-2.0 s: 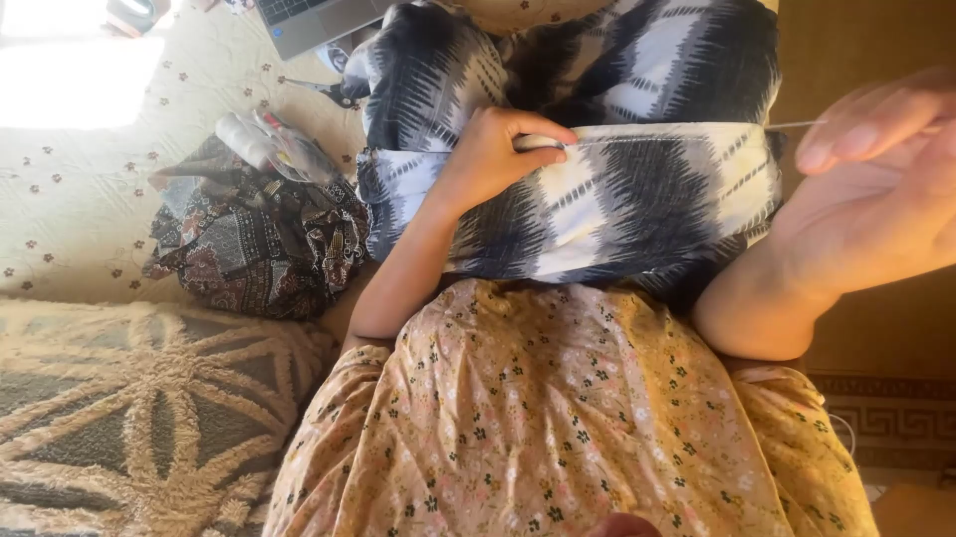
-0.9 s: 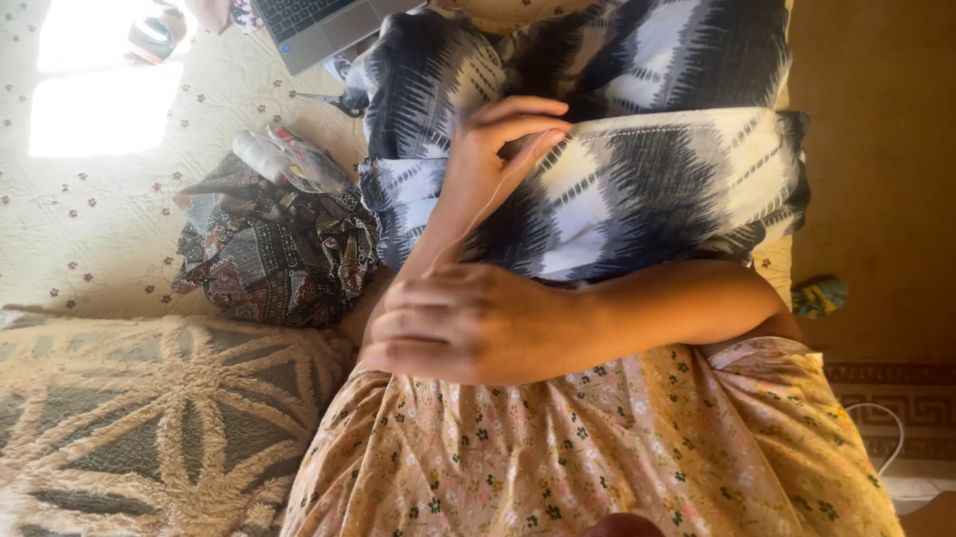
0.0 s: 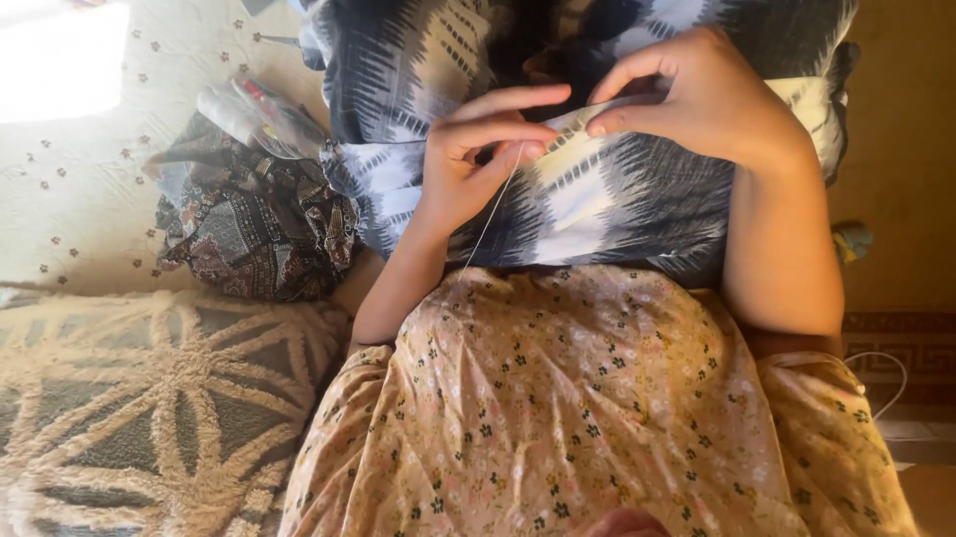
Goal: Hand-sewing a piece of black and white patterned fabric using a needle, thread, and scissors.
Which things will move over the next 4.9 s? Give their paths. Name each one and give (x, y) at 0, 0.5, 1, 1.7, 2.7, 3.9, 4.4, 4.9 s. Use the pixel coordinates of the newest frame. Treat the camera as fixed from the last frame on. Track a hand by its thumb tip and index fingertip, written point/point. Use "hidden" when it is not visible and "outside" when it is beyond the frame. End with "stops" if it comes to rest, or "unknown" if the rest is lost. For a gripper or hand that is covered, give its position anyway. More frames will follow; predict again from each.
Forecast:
black and white patterned fabric: (586, 186) (588, 185) (583, 182) (583, 186) (573, 181) (562, 198) (591, 212) (610, 229)
needle with white thread: (508, 179) (515, 168) (513, 158) (513, 155) (512, 143) (542, 220) stops
left hand: (539, 139)/(557, 141) (541, 130)/(567, 132) (531, 120)/(557, 129) (528, 118)/(554, 119) (509, 114)/(540, 123) (371, 172)/(357, 163) (281, 171)/(297, 176) (305, 186)/(315, 190)
right hand: (585, 131)/(588, 118) (589, 121)/(580, 88) (594, 115)/(580, 87) (592, 123)/(571, 85) (581, 127)/(573, 87) (717, 160)/(737, 142) (929, 153)/(952, 150) outside

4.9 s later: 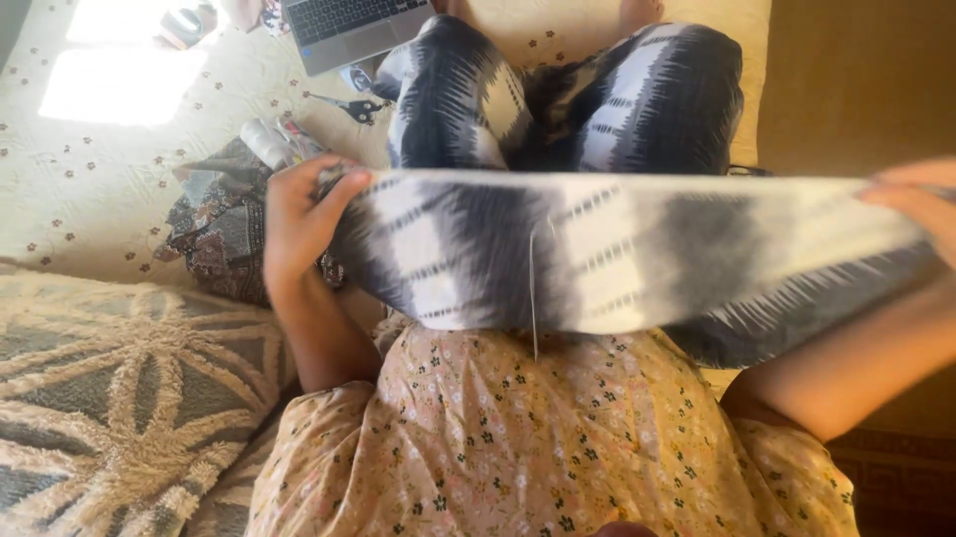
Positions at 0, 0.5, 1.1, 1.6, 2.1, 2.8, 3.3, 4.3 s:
black and white patterned fabric: (597, 251) (569, 238) (569, 212) (578, 209) (582, 210) (586, 216) (583, 213) (566, 192)
needle with white thread: (533, 283) (533, 283) (533, 283) (533, 283) (531, 258) (403, 251) (341, 205) (568, 318)
left hand: (362, 172)/(367, 180) (374, 163)/(376, 163) (379, 128)/(356, 103) (554, 157)/(552, 158) (535, 173)/(533, 170) (389, 236)/(395, 238) (329, 192)/(332, 192) (558, 295)/(561, 240)
right hand: (870, 187)/(880, 182) (773, 166)/(777, 166) (647, 162)/(653, 158) (623, 150)/(618, 154) (628, 147)/(621, 150) (630, 147)/(623, 150) (632, 144)/(625, 148) (583, 296)/(574, 282)

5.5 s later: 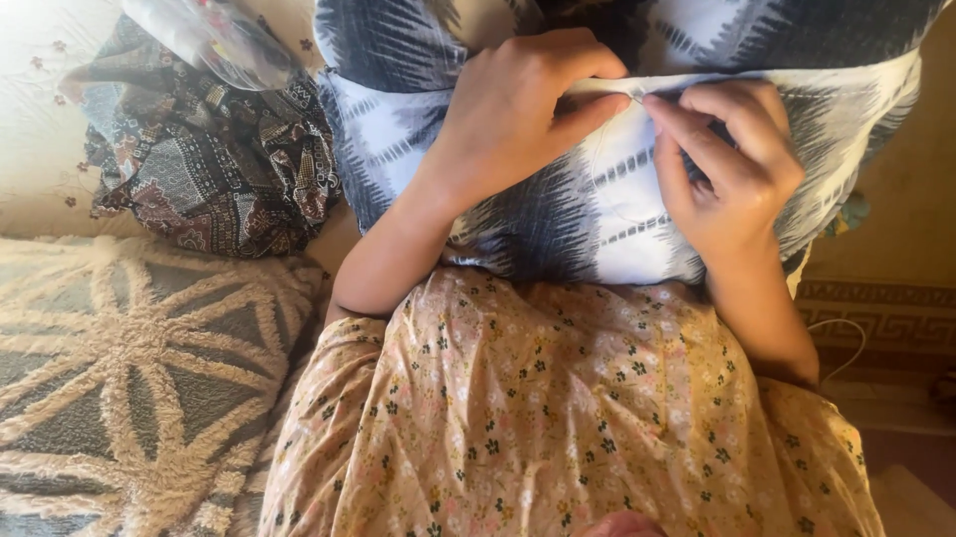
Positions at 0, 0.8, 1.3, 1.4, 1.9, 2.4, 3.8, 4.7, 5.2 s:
black and white patterned fabric: (620, 179) (627, 181) (630, 182) (632, 182) (634, 185) (648, 186) (651, 186) (649, 207) (635, 214)
needle with white thread: (639, 100) (640, 98) (642, 95) (643, 93) (648, 102) (650, 97) (649, 102) (660, 108) (639, 122)
left hand: (622, 95)/(613, 82) (624, 94)/(616, 81) (628, 95)/(618, 78) (625, 92)/(617, 75) (634, 105)/(625, 91) (646, 110)/(636, 95) (642, 109)/(640, 94) (643, 119)/(640, 103) (631, 124)/(622, 122)
right hand: (673, 99)/(651, 94) (683, 103)/(655, 92) (668, 89)/(658, 87) (666, 87)/(662, 81) (690, 84)/(663, 95) (686, 78)/(672, 89) (687, 79)/(669, 93) (681, 104)/(689, 86) (646, 129)/(649, 128)

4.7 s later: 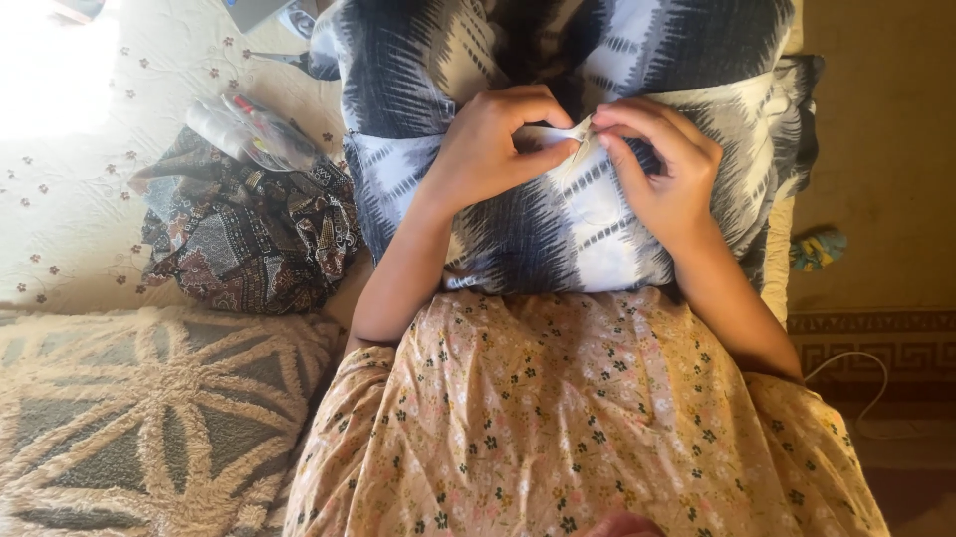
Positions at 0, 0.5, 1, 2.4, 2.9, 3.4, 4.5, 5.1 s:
black and white patterned fabric: (590, 206) (580, 211) (566, 217) (576, 206) (570, 209) (548, 232) (570, 202) (566, 209)
needle with white thread: (587, 134) (576, 149) (562, 177) (663, 111) (559, 148) hidden (799, 275) (479, 172)
left hand: (575, 142)/(571, 132) (566, 146)/(559, 145) (563, 154)/(556, 154) (559, 145)/(561, 140) (561, 147)/(562, 143) (568, 148)/(563, 137) (553, 132)/(566, 94) (478, 143)/(514, 165)
right hand: (600, 128)/(600, 113) (580, 151)/(582, 149) (567, 183)/(567, 178) (677, 106)/(676, 105) (561, 153)/(564, 141) (520, 206)/(528, 200) outside/(884, 399) (603, 138)/(587, 118)

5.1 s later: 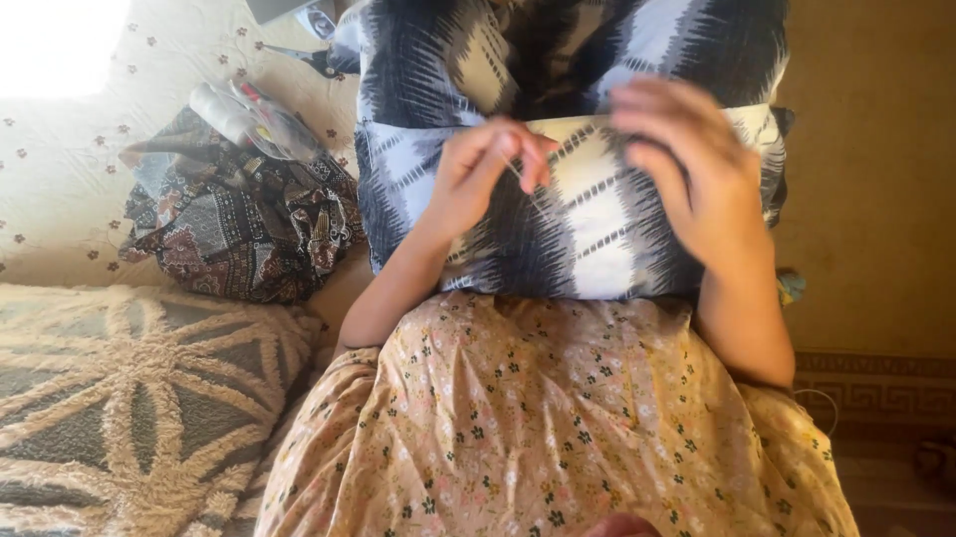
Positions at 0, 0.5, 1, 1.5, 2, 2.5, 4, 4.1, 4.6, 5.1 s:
black and white patterned fabric: (587, 206) (599, 188) (605, 188) (607, 190) (605, 197) (592, 200) (584, 205) (589, 203) (569, 198) (569, 198)
needle with white thread: (508, 164) (491, 141) (504, 139) (506, 134) (515, 141) (498, 120) (319, 127) (372, 132) (586, 251) (661, 275)
left hand: (511, 136)/(541, 161) (504, 117)/(537, 141) (518, 130)/(547, 144) (519, 124)/(539, 140) (527, 133)/(553, 154) (507, 111)/(532, 129) (312, 128)/(328, 105) (373, 136)/(392, 164) (587, 254)/(587, 257) (591, 314)/(625, 270)
right hand: (628, 142)/(617, 121) (594, 137)/(602, 90) (593, 131)/(611, 85) (595, 128)/(620, 80) (584, 137)/(636, 56) (584, 130)/(648, 37) (595, 127)/(631, 56) (601, 124)/(628, 57) (587, 259)/(589, 240) (767, 256)/(758, 250)

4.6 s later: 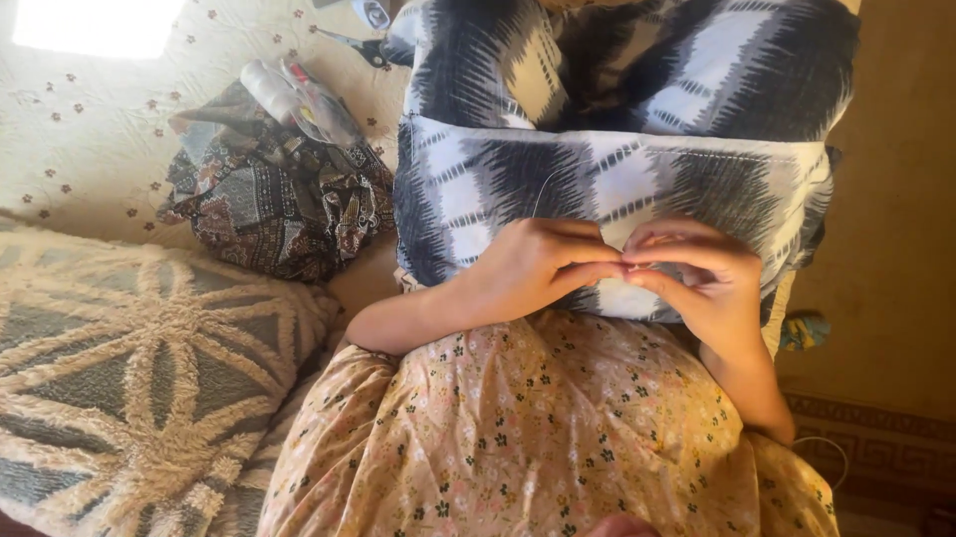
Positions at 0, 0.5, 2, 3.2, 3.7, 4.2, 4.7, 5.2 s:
black and white patterned fabric: (620, 201) (620, 201) (625, 156) (629, 159) (637, 156) (647, 163) (663, 174) (674, 183)
needle with white thread: (623, 265) (700, 299) (633, 136) (632, 136) (634, 132) (638, 140) (640, 148) (638, 152)
left hand: (626, 268)/(624, 271) (621, 329)/(662, 290) (617, 125)/(616, 123) (617, 128)/(614, 125) (623, 119)/(615, 119) (631, 126)/(628, 124) (642, 134)/(641, 129) (642, 137)/(643, 134)
right hand: (622, 274)/(627, 255) (815, 293)/(807, 286) (651, 134)/(641, 133) (650, 134)/(641, 130) (657, 120)/(645, 125) (656, 126)/(649, 133) (659, 131)/(651, 139) (657, 136)/(650, 144)

